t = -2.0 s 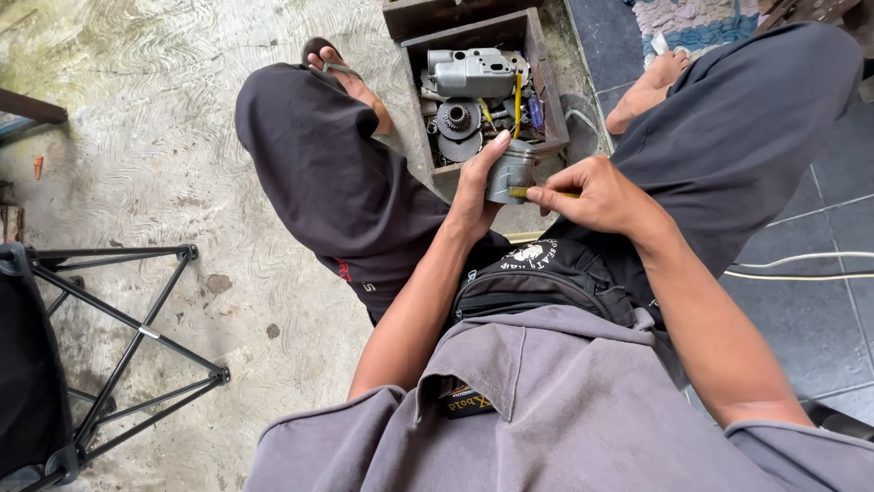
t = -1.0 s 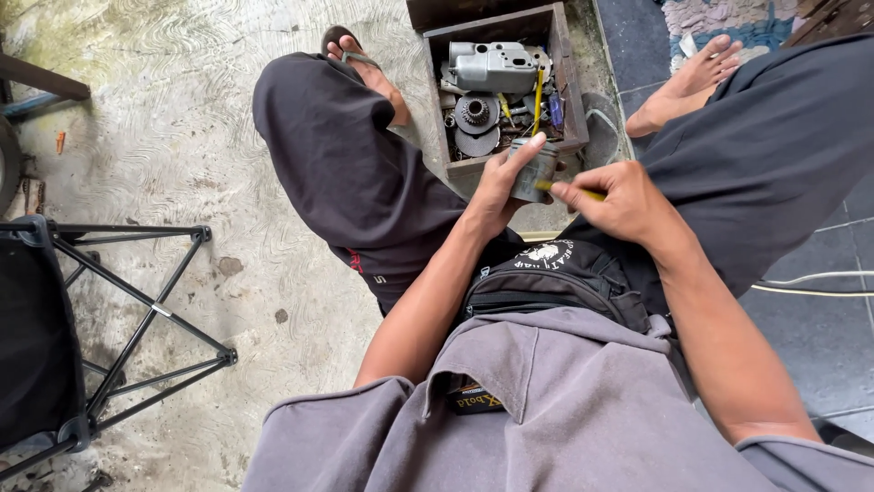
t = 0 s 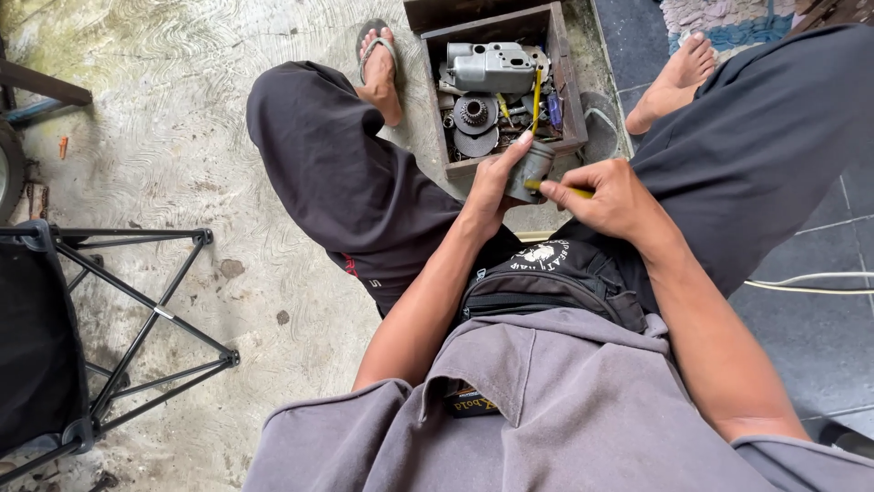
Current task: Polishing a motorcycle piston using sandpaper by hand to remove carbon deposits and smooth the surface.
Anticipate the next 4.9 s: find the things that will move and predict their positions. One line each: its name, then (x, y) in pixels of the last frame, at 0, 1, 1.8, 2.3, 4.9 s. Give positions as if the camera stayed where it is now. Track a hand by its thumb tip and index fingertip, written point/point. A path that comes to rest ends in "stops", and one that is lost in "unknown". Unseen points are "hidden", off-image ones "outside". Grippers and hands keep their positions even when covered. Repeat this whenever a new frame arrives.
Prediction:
small yellow-handled wire brush: (572, 191) (579, 175) (575, 189) (582, 175) hidden
right hand: (547, 190)/(562, 212) (558, 166)/(571, 196) (554, 188)/(564, 212) (562, 166)/(573, 197) outside

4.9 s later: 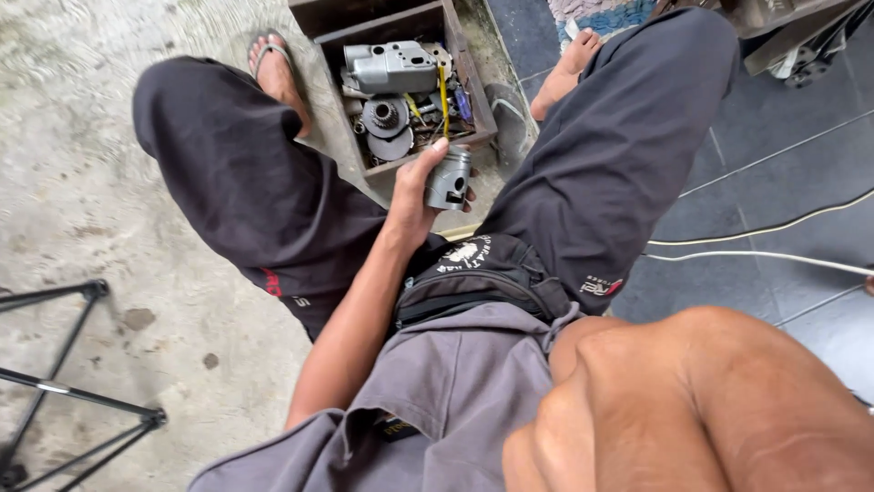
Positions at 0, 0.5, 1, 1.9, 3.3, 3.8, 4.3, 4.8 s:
grey metal piston: (449, 179) (441, 167) (456, 186) (446, 196) (412, 42) outside outside outside
small yellow-handled wire brush: hidden hidden hidden (501, 219) (485, 36) outside outside outside
left hand: (438, 142)/(463, 151) (432, 128)/(455, 137) (446, 150)/(469, 157) (424, 156)/(460, 165) outside/(439, 8) outside outside outside

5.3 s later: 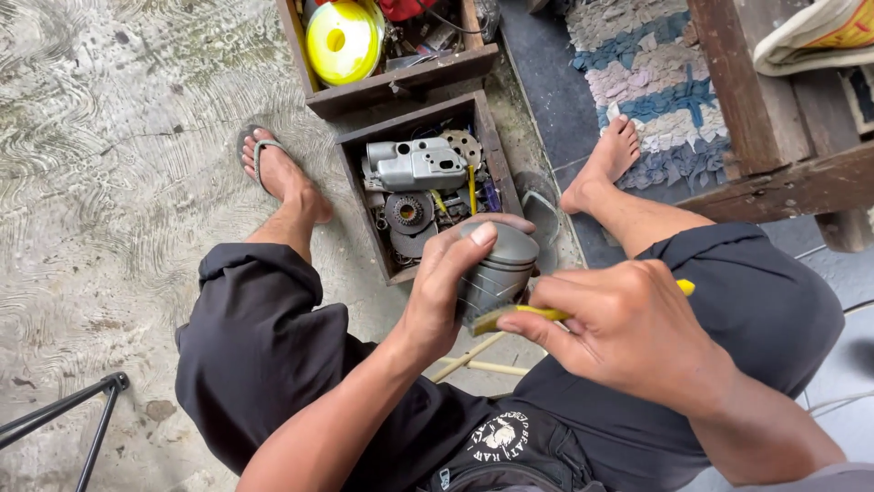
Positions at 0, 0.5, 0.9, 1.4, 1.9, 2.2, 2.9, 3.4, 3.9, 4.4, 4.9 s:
grey metal piston: (494, 271) (489, 281) (491, 288) (487, 280) (492, 272) (491, 272) (494, 274) (488, 272) (488, 282) (485, 286) (481, 288)
small yellow-handled wire brush: (554, 313) (549, 321) (554, 315) (553, 314) (564, 295) (567, 287) (574, 288) (578, 290) (576, 295) (568, 303) (595, 284)
left hand: (484, 235)/(530, 234) (479, 246)/(530, 246) (476, 247)/(531, 250) (493, 266)/(509, 246) (481, 242)/(519, 242) (486, 246)/(520, 222) (500, 261)/(523, 236) (495, 254)/(510, 240) (498, 261)/(526, 252) (482, 252)/(523, 255) (475, 249)/(526, 260)
right hand: (521, 310)/(559, 318) (521, 318)/(552, 328) (517, 321)/(547, 328) (517, 320)/(547, 327) (532, 294)/(535, 299) (526, 292)/(541, 296) (543, 296)/(546, 292) (544, 296)/(555, 284) (540, 299)/(555, 300) (533, 307)/(544, 306) (550, 289)/(564, 286)

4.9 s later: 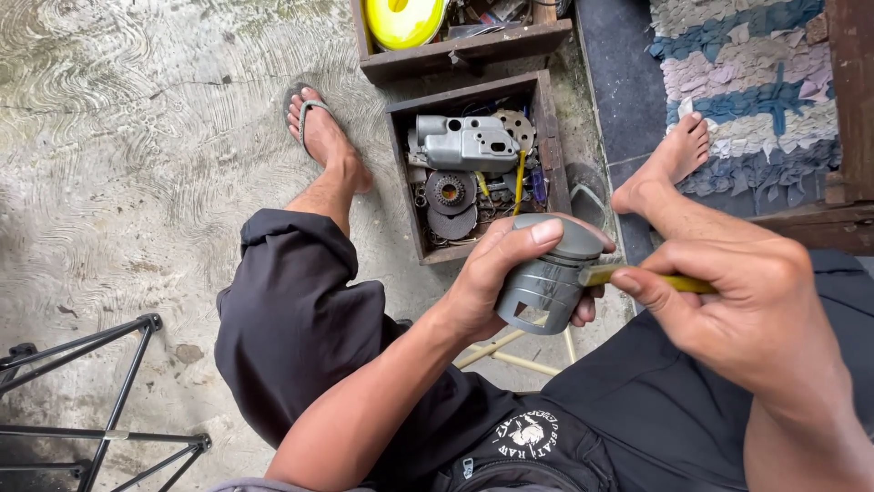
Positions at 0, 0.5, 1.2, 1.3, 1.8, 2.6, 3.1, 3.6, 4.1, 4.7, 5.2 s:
grey metal piston: (549, 275) (545, 280) (549, 299) (548, 302) (543, 309) (547, 315) (532, 316) (548, 311) (550, 305) (525, 330) (541, 339)
small yellow-handled wire brush: (679, 283) (691, 284) (677, 321) (678, 319) (688, 317) (681, 323) (686, 318) (681, 335) (660, 329) (668, 336) (682, 340)
left hand: (549, 231)/(602, 249) (544, 235)/(603, 255) (560, 272)/(598, 284) (555, 268)/(601, 293) (540, 250)/(599, 303) (552, 254)/(595, 321) (526, 253)/(578, 321) (561, 283)/(585, 301) (527, 258)/(579, 284) (487, 237)/(582, 317) (534, 253)/(592, 341)
right hand: (624, 282)/(640, 282) (633, 284)/(650, 289) (630, 324)/(640, 328) (631, 326)/(640, 330) (643, 323)/(650, 327) (635, 326)/(645, 334) (640, 322)/(647, 328) (634, 338)/(640, 344) (609, 330)/(622, 336) (619, 347)/(634, 355) (631, 350)/(643, 360)

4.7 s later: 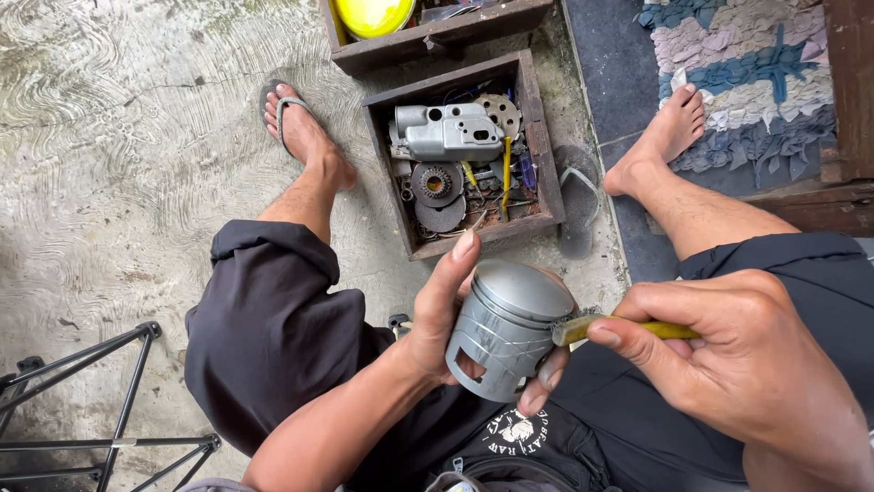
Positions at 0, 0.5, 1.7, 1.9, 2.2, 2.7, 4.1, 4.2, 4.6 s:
grey metal piston: (508, 329) (521, 340) (529, 337) (521, 338) (512, 334) (529, 340) (507, 273) (504, 288) (543, 278)
small yellow-handled wire brush: (655, 329) (670, 333) (670, 340) (674, 337) (681, 309) (682, 313) (650, 274) (646, 246) (663, 209)
left hand: (466, 235)/(565, 314) (511, 251)/(574, 339) (471, 242)/(582, 329) (470, 238)/(577, 335) (460, 235)/(565, 330) (509, 248)/(585, 332) (443, 219)/(533, 236) (436, 223)/(553, 252) (579, 311)/(572, 254)
right hand: (606, 343)/(621, 350) (619, 345)/(632, 354) (620, 346)/(634, 356) (622, 343)/(634, 353) (627, 312)/(640, 319) (638, 327)/(649, 334) (598, 262)/(628, 274) (587, 233)/(624, 243) (613, 194)/(614, 195)

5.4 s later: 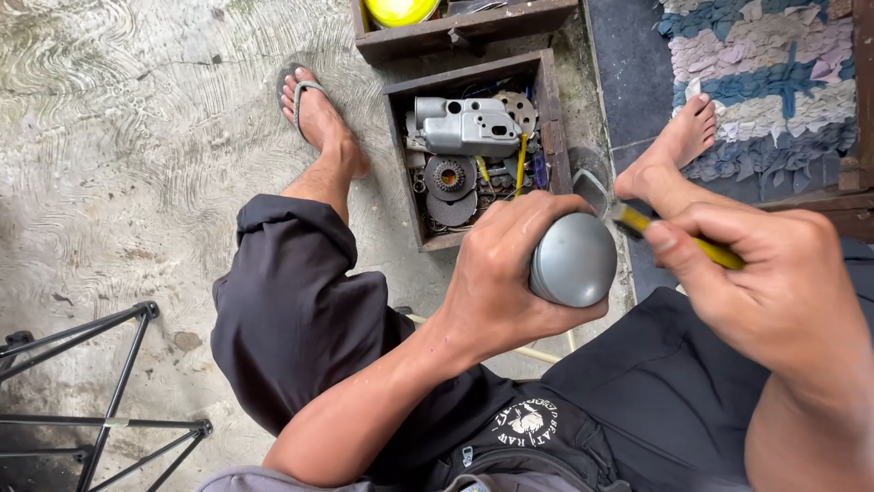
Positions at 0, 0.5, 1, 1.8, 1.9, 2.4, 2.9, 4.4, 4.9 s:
small yellow-handled wire brush: (707, 249) (678, 252) (676, 261) (663, 269) (663, 268) (667, 268) (672, 263) (655, 273) (672, 290)
left hand: (596, 295)/(586, 211) (590, 295)/(582, 214) (592, 295)/(583, 222) (587, 278)/(581, 216) (582, 279)/(581, 216) (584, 282)/(582, 218) (585, 287)/(583, 221) (590, 301)/(576, 236) (593, 309)/(574, 243)
right hand: (657, 242)/(666, 243) (633, 245)/(651, 262) (635, 250)/(649, 261) (625, 271)/(638, 284) (631, 263)/(641, 272) (633, 278)/(637, 281) (632, 274)/(651, 278) (616, 283)/(632, 284) (629, 302)/(641, 301)

